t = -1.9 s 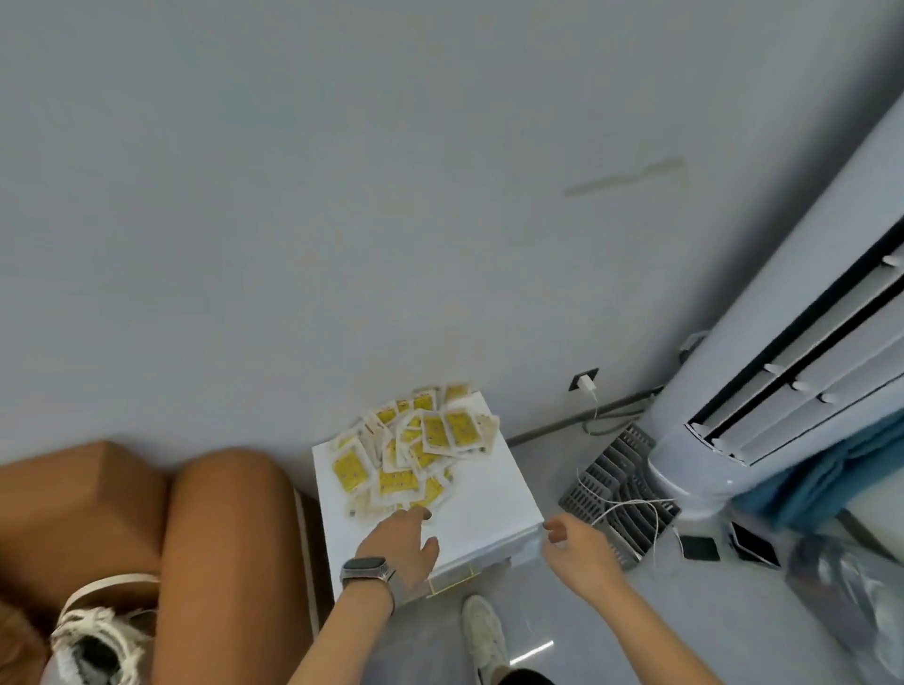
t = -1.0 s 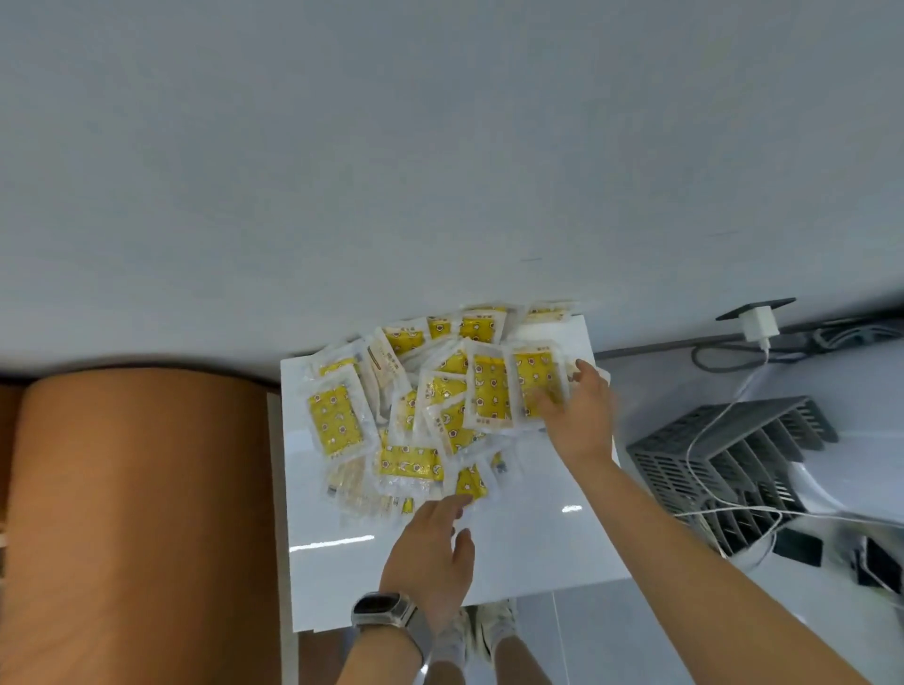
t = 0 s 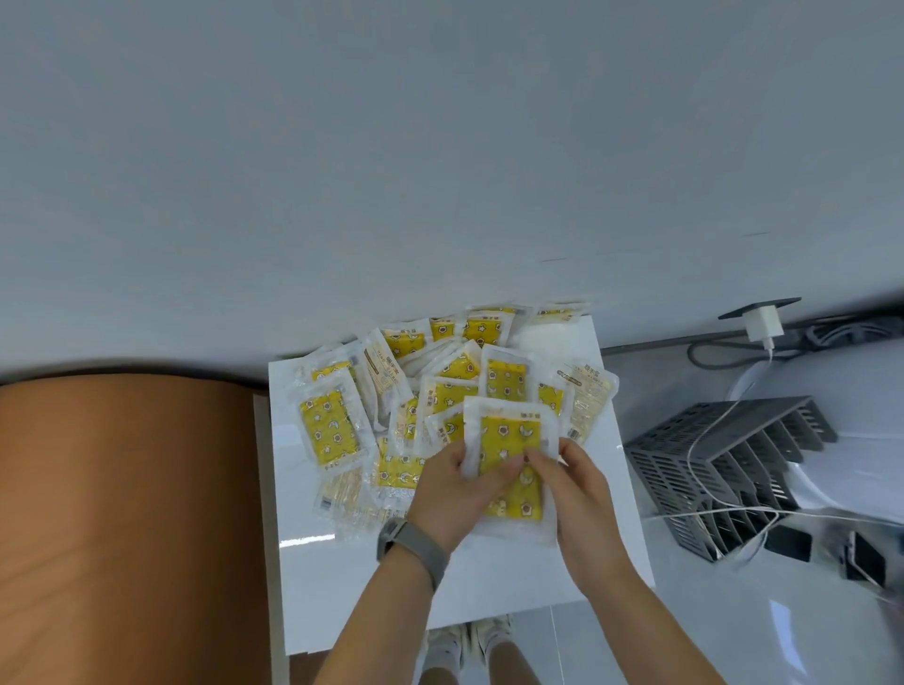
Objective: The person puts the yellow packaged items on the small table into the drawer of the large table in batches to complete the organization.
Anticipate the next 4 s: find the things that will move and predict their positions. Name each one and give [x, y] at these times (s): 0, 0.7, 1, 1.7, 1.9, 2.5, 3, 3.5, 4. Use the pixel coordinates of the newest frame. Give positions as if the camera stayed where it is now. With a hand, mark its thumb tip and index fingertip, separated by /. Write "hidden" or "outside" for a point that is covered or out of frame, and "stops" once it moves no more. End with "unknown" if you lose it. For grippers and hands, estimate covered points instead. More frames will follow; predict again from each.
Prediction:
stack of yellow packets: [510, 466] [436, 482] [452, 474] [399, 490] [393, 490] [381, 493] [393, 495] [521, 535] hidden
stack of yellow packets: [551, 400] [537, 389] [538, 395] [530, 401] [527, 403] [572, 405] [566, 405] outside hidden
left hand: [520, 455]/[509, 447] [446, 475]/[452, 463] [459, 461]/[465, 453] [413, 467]/[409, 462] [404, 488]/[403, 469] [387, 482]/[392, 469] [406, 481]/[404, 470] [565, 566]/[504, 455] unknown
right hand: [532, 453]/[521, 450] [513, 401]/[577, 393] [524, 402]/[563, 401] [521, 418]/[543, 367] [511, 422]/[538, 380] [554, 395]/[584, 410] [541, 403]/[566, 392] [857, 551]/[903, 509] unknown

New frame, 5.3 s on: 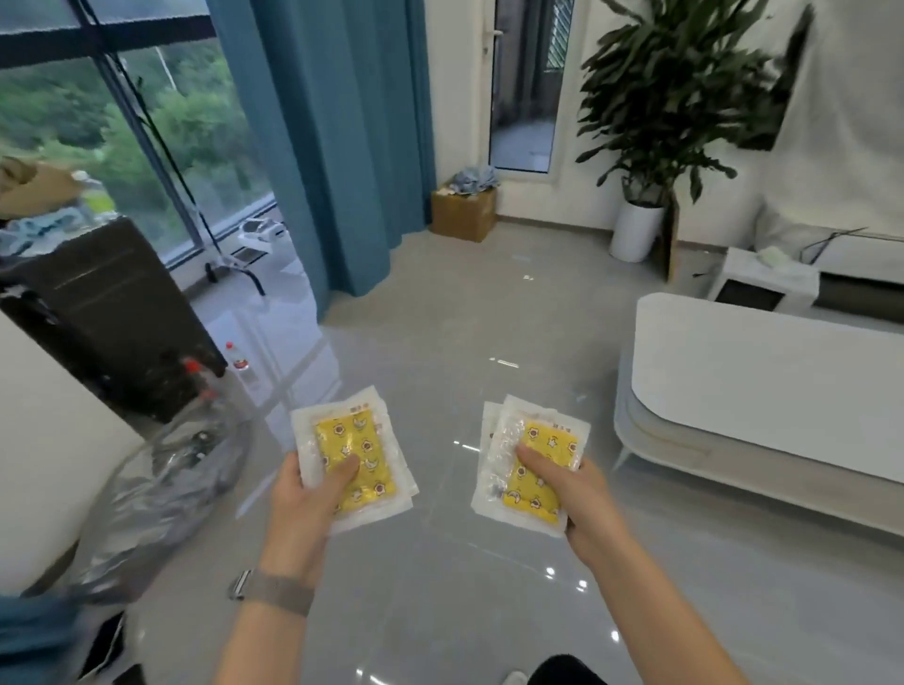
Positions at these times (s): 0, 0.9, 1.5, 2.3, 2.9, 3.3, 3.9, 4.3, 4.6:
stack of yellow packets: [353, 459] [891, 350] outside outside [894, 471] outside [866, 499] [855, 514] [845, 510]
stack of yellow packets: [534, 468] outside outside outside outside outside hidden hidden hidden
white coffee table drawer: [805, 477] [805, 477] [805, 477] [805, 477] [805, 477] [805, 477] [805, 477] [829, 492] [829, 489]
left hand: [356, 460]/[344, 439] [901, 347]/[890, 336] outside outside/[897, 362] [895, 471]/[889, 465] outside [875, 492]/[855, 493] [858, 507]/[845, 506] [847, 505]/[840, 500]
right hand: [515, 455]/[519, 446] outside outside outside outside outside [881, 497]/[868, 495] [836, 498]/[830, 491] [828, 494]/[826, 492]

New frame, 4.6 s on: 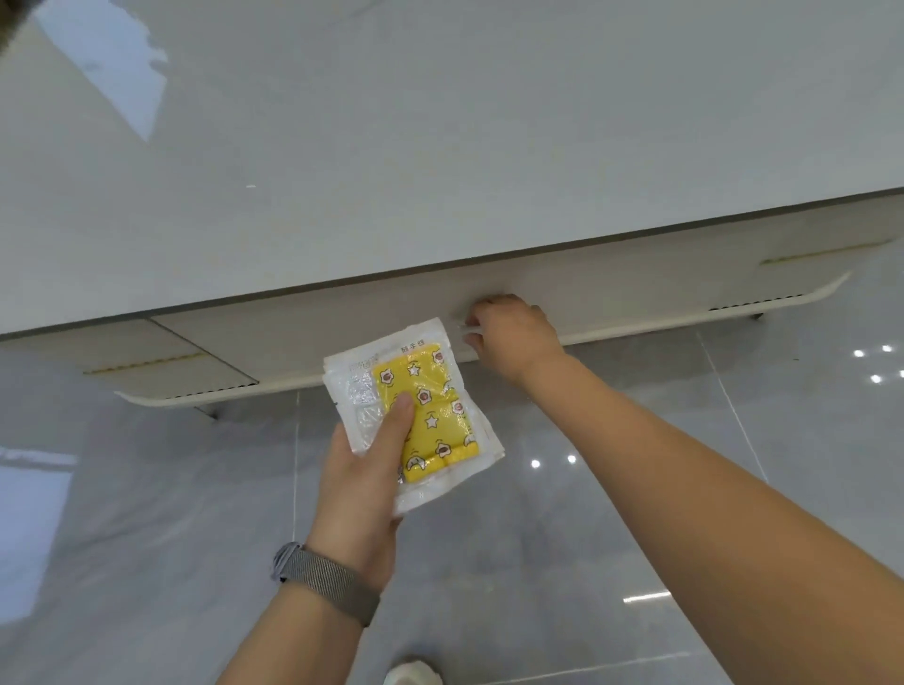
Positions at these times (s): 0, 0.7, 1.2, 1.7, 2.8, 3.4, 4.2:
stack of yellow packets: [415, 414] hidden hidden hidden [725, 324] [703, 329] [713, 375]
white coffee table drawer: [480, 311] [507, 435] [515, 459] [513, 581] [500, 497] [511, 478] [507, 463]
left hand: [409, 400]/[410, 378] [355, 510]/[362, 487] [368, 632]/[379, 553] [449, 525]/[455, 477] [468, 466]/[467, 415] [463, 475]/[457, 438] [459, 475]/[453, 445]
right hand: [468, 328]/[474, 320] [487, 466]/[507, 461] [526, 562]/[521, 532] [459, 476]/[455, 452] [717, 291]/[731, 266] [697, 299]/[693, 314] [469, 429]/[457, 329]

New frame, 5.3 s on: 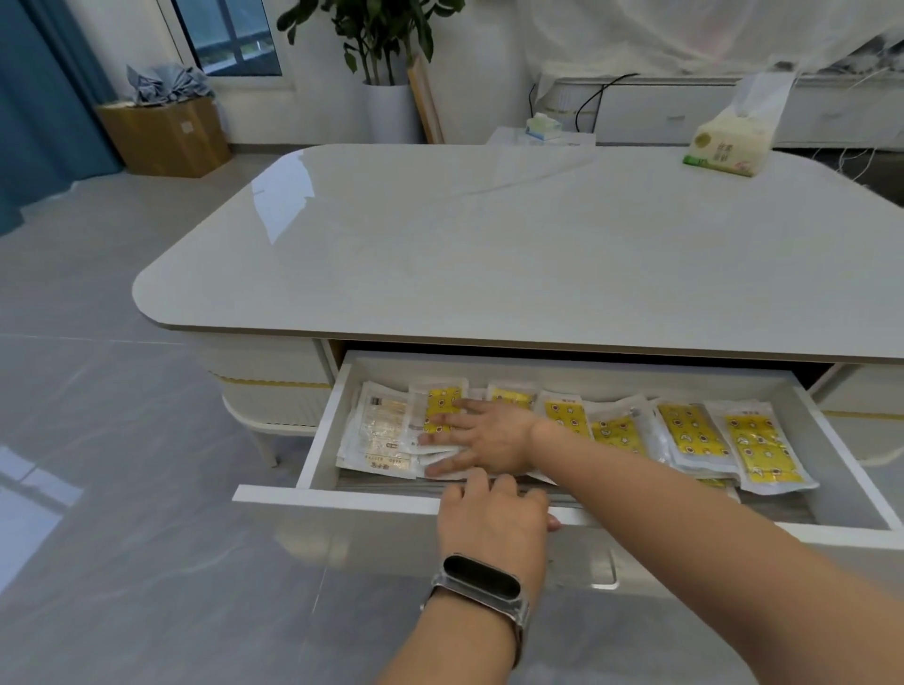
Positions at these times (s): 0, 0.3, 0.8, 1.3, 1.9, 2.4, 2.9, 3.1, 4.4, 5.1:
white coffee table drawer: [579, 523] [579, 523] [587, 530] [587, 489] [561, 404] [549, 345] [549, 345] [549, 345] hidden hidden
left hand: [546, 505]/[529, 493] [545, 507]/[533, 491] [553, 504]/[531, 478] [480, 557]/[499, 537] [456, 522]/[493, 480] [473, 594]/[499, 551] unknown
right hand: [470, 469]/[427, 465] [514, 490]/[476, 475] [611, 479]/[681, 520] [590, 460]/[663, 503] [548, 438]/[554, 400] [553, 482]/[547, 424] outside/[281, 188] unknown

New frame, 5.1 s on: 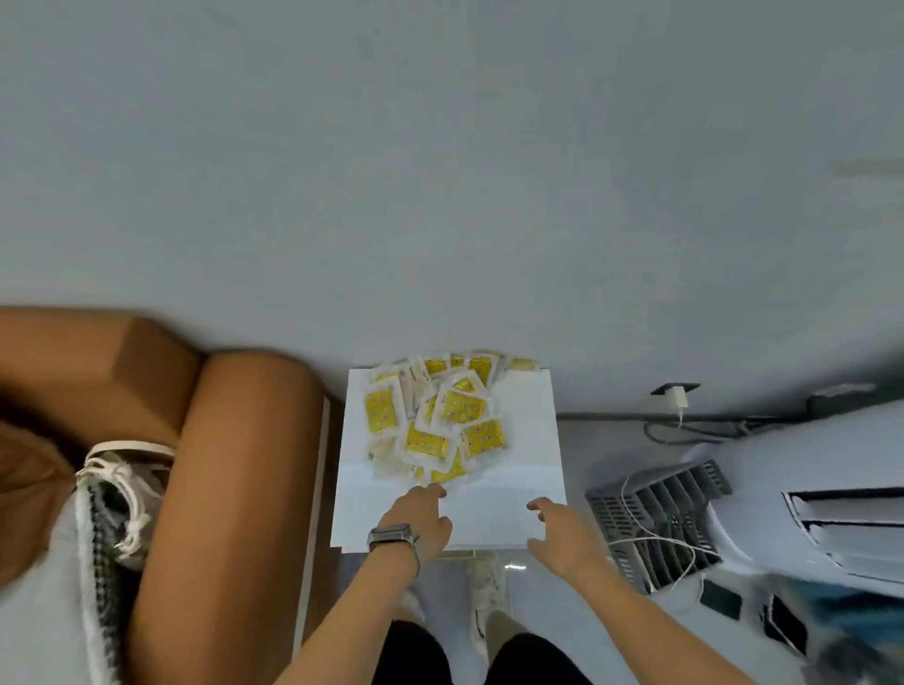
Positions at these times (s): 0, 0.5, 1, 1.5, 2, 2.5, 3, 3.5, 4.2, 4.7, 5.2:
stack of yellow packets: [483, 438] [483, 438] [476, 437] [425, 463] [409, 455] [393, 469] [372, 474] [358, 479] [331, 491] [287, 584] outside
stack of yellow packets: [463, 407] [463, 407] [463, 407] [462, 408] [459, 417] [444, 412] [446, 420] [435, 440] [424, 453] [441, 468] outside
left hand: [446, 511]/[446, 486] [439, 472]/[439, 465] [458, 456]/[448, 454] [416, 443]/[404, 442] [404, 447]/[408, 439] [388, 450]/[388, 454] [367, 456]/[368, 458] [352, 462]/[355, 462] [324, 473]/[328, 473] [276, 581]/[285, 566] unknown
right hand: [530, 537]/[529, 502] [485, 464]/[486, 423] [481, 448]/[487, 436] [459, 414]/[471, 385] [455, 417]/[463, 407] [433, 416]/[449, 389] [441, 425]/[453, 402] [429, 440]/[439, 436] [419, 456]/[429, 446] [427, 466]/[422, 444] outside

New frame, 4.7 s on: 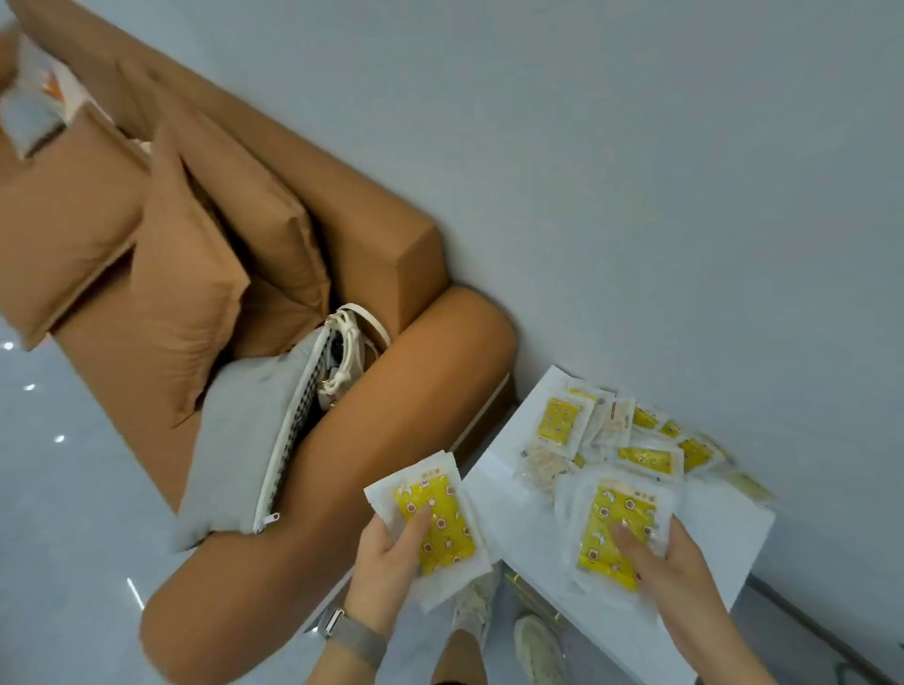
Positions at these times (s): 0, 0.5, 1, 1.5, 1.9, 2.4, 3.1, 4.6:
stack of yellow packets: [432, 523] outside hidden outside outside outside outside outside
stack of yellow packets: [617, 534] outside outside outside outside outside outside outside
left hand: [428, 514]/[438, 507] outside unknown
right hand: [610, 524]/[616, 497] outside outside outside outside outside outside outside

